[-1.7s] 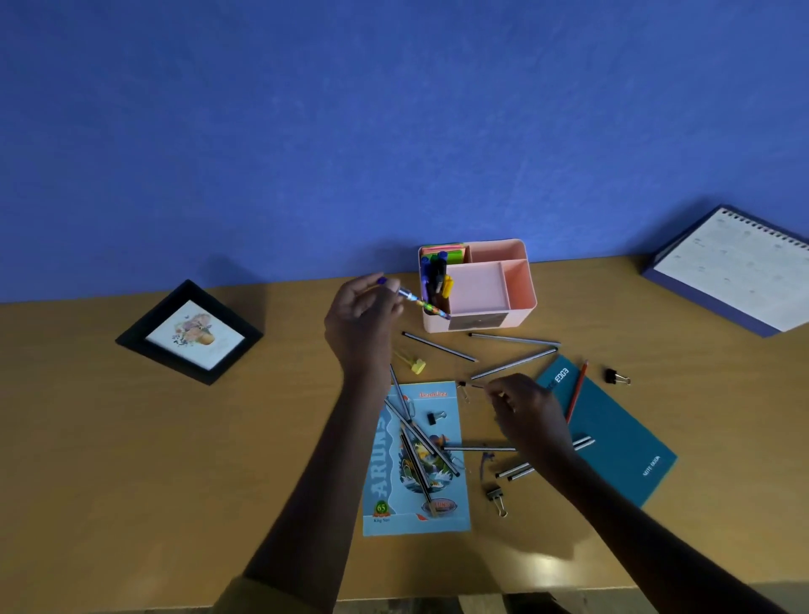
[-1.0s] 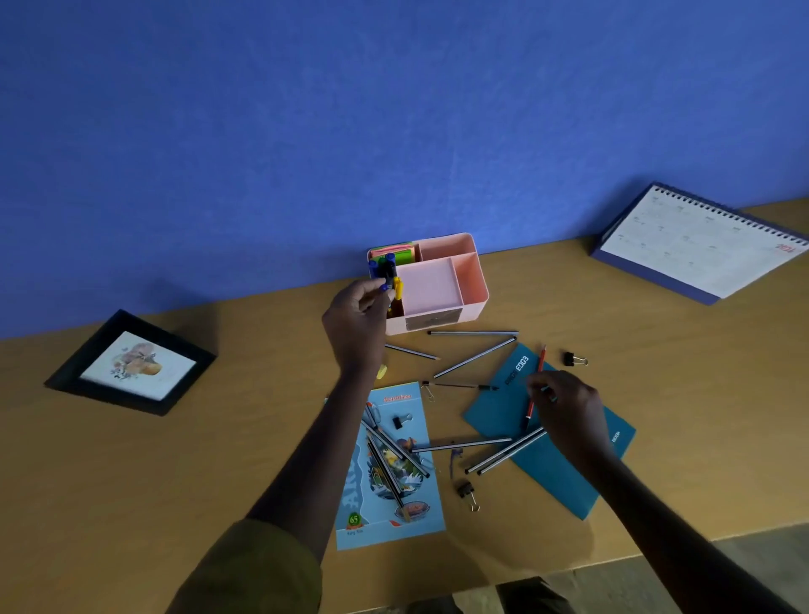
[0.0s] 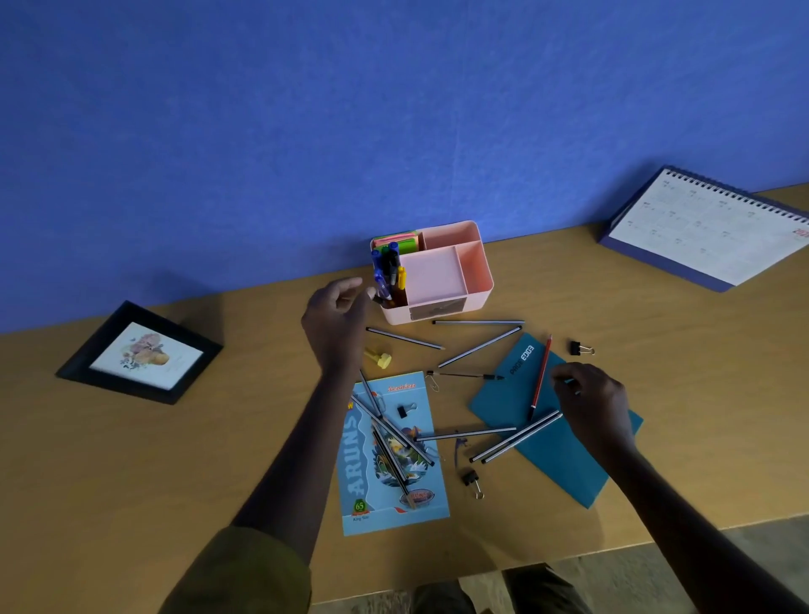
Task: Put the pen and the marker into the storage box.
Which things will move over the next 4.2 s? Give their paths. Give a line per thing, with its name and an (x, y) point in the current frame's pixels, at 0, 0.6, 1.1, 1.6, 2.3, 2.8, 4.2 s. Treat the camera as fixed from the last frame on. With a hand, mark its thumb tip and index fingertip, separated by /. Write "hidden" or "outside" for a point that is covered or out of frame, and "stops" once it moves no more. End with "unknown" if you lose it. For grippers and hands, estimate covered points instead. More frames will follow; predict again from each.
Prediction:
thin black pen: (465, 375) (465, 375) (462, 373) (465, 360) (406, 283) (394, 289) hidden
left hand: (368, 288)/(357, 282) (349, 401)/(347, 403) (372, 433)/(369, 437) (366, 435)/(362, 439) (359, 436)/(355, 443) (341, 437)/(338, 444) (391, 351)/(361, 329)
right hand: (562, 382)/(555, 375) (517, 414)/(514, 407) (490, 382)/(488, 370) (492, 366)/(490, 365) (408, 270)/(410, 260) (394, 284)/(393, 277) (410, 366)/(408, 351)

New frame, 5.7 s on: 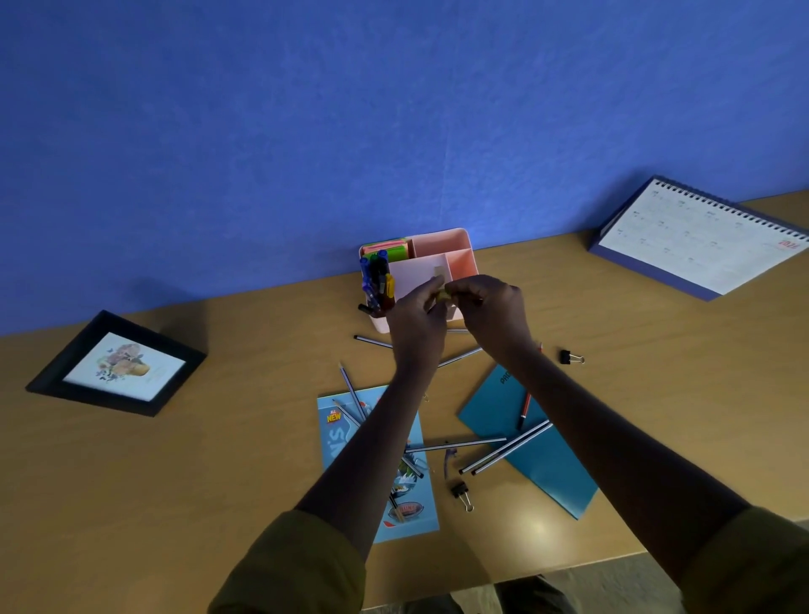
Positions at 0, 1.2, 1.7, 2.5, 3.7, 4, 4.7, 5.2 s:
silver and black striped pencil: (456, 444) (456, 444) (473, 442) (485, 400) (474, 248) (468, 249) (476, 244) (476, 244)
silver and black striped pencil: (377, 343) (377, 343) (377, 343) (377, 343) (377, 343) (377, 343) (385, 343) (465, 315)
left hand: (449, 293)/(437, 276) (449, 317)/(446, 303) (464, 438)/(463, 420) (470, 412)/(469, 404) (407, 358)/(418, 343) (410, 361)/(421, 348) (407, 366)/(421, 358) (462, 319)/(466, 298)
right hand: (458, 292)/(448, 286) (485, 312)/(480, 299) (512, 401)/(508, 393) (509, 394)/(510, 387) (502, 219)/(499, 212) (487, 228)/(484, 222) (493, 259)/(498, 250) (477, 339)/(471, 341)

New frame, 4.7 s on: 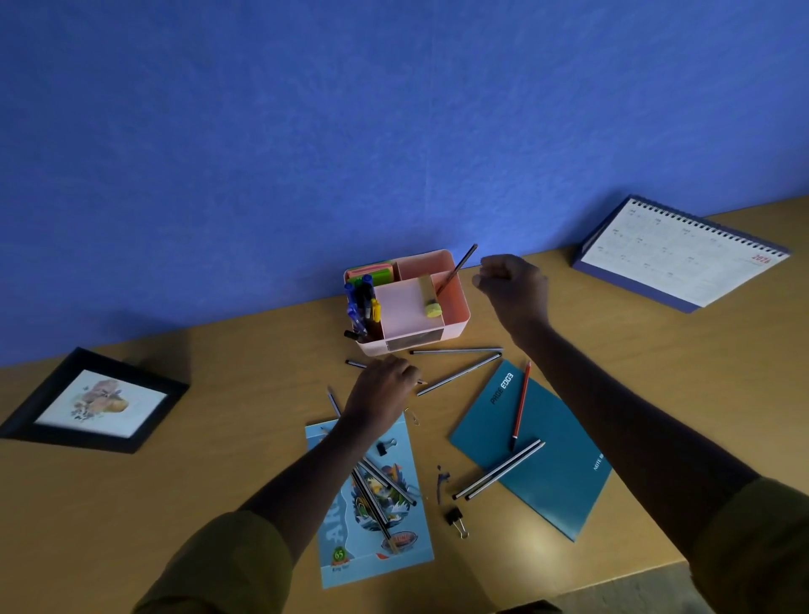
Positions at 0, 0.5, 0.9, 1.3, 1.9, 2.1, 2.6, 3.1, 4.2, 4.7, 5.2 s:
silver and black striped pencil: (373, 368) (451, 344) (456, 267) (457, 268) (447, 284) (450, 286) (453, 284) (453, 294) hidden hidden hidden
silver and black striped pencil: (459, 375) (459, 375) (459, 375) (459, 375) (477, 370) (478, 370) (448, 363) (494, 291) (441, 288) (436, 283) (442, 281)
left hand: (396, 390)/(410, 381) (449, 344)/(452, 323) (441, 250)/(435, 239) (452, 249)/(445, 244) (431, 259)/(422, 261) (430, 259)/(420, 262) (425, 263)/(416, 264) (409, 263)/(407, 267) (449, 349)/(441, 342) (444, 348)/(436, 340) (439, 355)/(432, 350)
right hand: (477, 280)/(482, 271) (466, 360)/(459, 362) (438, 401)/(427, 392) (432, 405)/(424, 390) (430, 401)/(422, 384) (430, 405)/(426, 392) (448, 362)/(444, 359) (505, 263)/(502, 257) (440, 256)/(439, 256) (432, 252)/(433, 250) (445, 250)/(445, 239)

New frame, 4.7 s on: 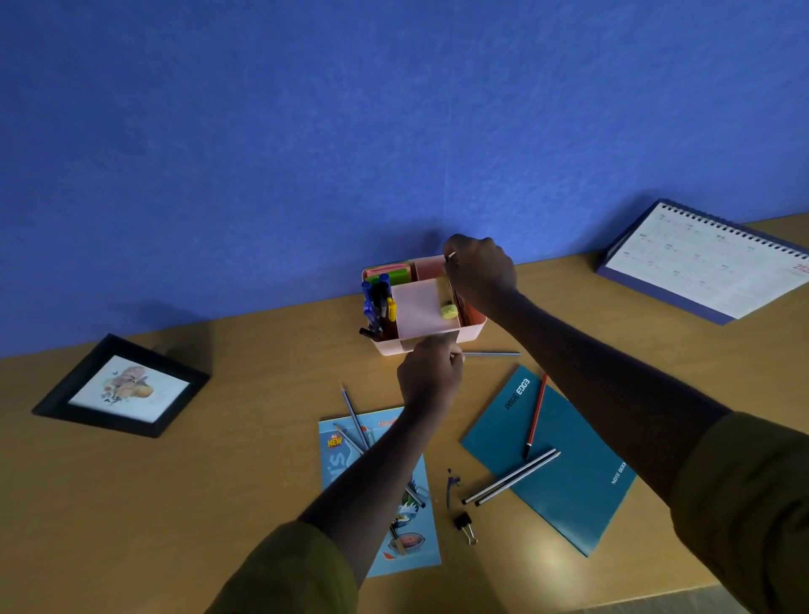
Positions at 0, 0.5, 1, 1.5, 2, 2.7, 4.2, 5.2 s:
silver and black striped pencil: (454, 285) (459, 283) (456, 280) (470, 277) (470, 277) (470, 277) hidden hidden
silver and black striped pencil: (478, 353) (478, 353) (478, 353) (478, 353) (478, 353) (467, 355) (496, 268) (467, 285)
silver and black striped pencil: (518, 479) (518, 479) (518, 479) (518, 479) (518, 479) (518, 479) (531, 477) (546, 503)
left hand: (460, 350)/(452, 342) (454, 357)/(447, 351) (451, 358)/(445, 355) (453, 358)/(447, 354) (489, 356)/(490, 348) (497, 363)/(507, 352) (458, 246)/(457, 238) (460, 250)/(462, 235)
right hand: (450, 254)/(451, 251) (463, 252)/(463, 240) (466, 250)/(464, 243) (497, 254)/(494, 236) (524, 282)/(525, 271) (586, 445)/(578, 434) (565, 455)/(570, 454) (571, 454)/(574, 448)

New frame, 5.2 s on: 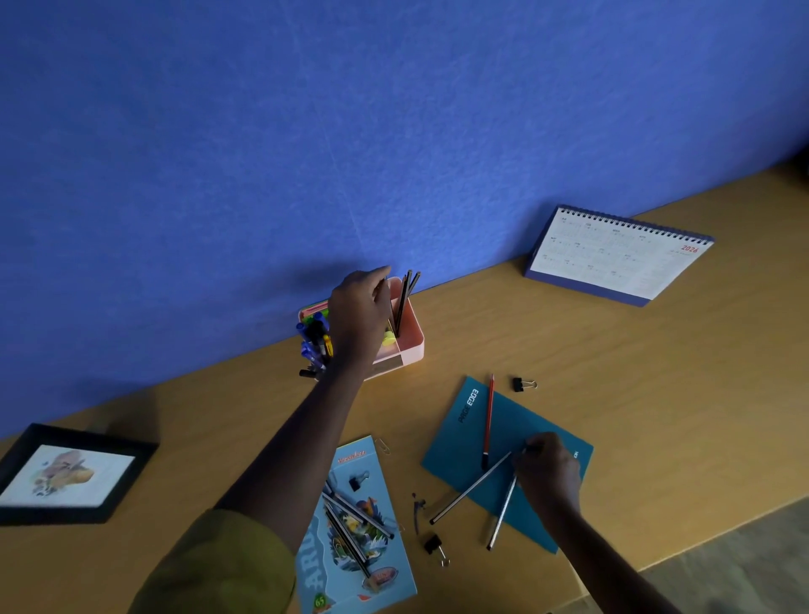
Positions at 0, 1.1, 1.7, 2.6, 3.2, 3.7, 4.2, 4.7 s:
silver and black striped pencil: (503, 509) (447, 335) (402, 300) (405, 300) hidden hidden hidden hidden
silver and black striped pencil: (473, 486) (473, 486) (473, 486) (501, 459) (499, 452) (467, 467) (403, 311) (400, 313)
red pencil: (488, 423) (488, 423) (488, 423) (488, 423) (488, 423) (488, 423) (487, 424) (507, 434)
left hand: (382, 279)/(382, 265) (378, 315)/(383, 305) (445, 403)/(443, 391) (502, 450)/(495, 444) (508, 438)/(502, 446) (484, 389)/(481, 378) (375, 273)/(372, 265) (392, 276)/(389, 271)
right hand: (525, 455)/(527, 449) (473, 302)/(473, 292) (416, 279)/(411, 278) (465, 327)/(461, 323) (533, 396)/(531, 389) (510, 396)/(508, 388) (496, 380)/(498, 379) (506, 378)/(502, 379)

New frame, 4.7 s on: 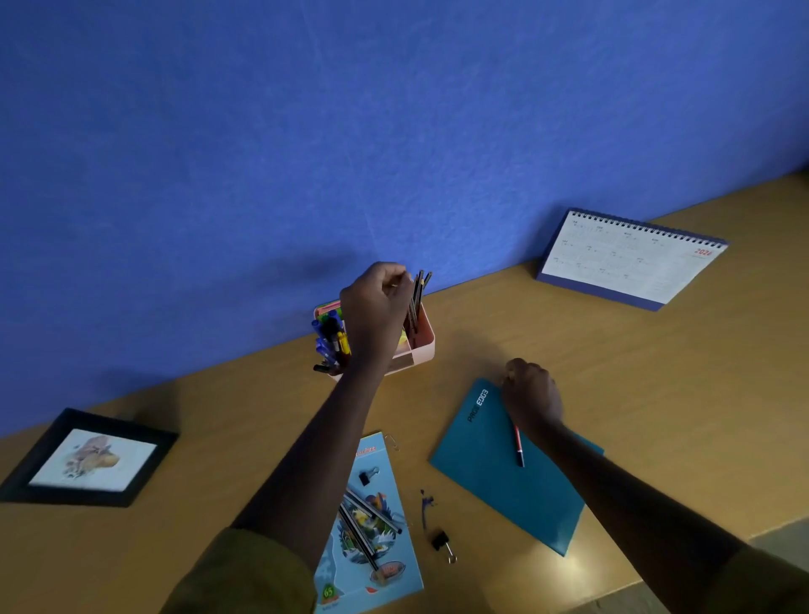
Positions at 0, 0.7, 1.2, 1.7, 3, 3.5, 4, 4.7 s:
red pencil: (516, 434) (478, 375) (430, 306) (414, 314) stops
silver and black striped pencil: (322, 447) (322, 447) (322, 447) (322, 447) (322, 447) (327, 458) (324, 441) (408, 305)
left hand: (404, 274)/(401, 270) (415, 275)/(409, 269) (384, 288)/(390, 285) (348, 350)/(345, 340) (320, 503)/(320, 501) (313, 485)/(308, 483) (308, 465)/(306, 474) (321, 456)/(319, 482)
right hand: (516, 379)/(512, 380) (483, 336)/(482, 325) (448, 268)/(453, 256) (429, 291)/(430, 284) (332, 474)/(330, 475) (311, 435)/(312, 432) (307, 419)/(300, 403) (421, 290)/(420, 290)

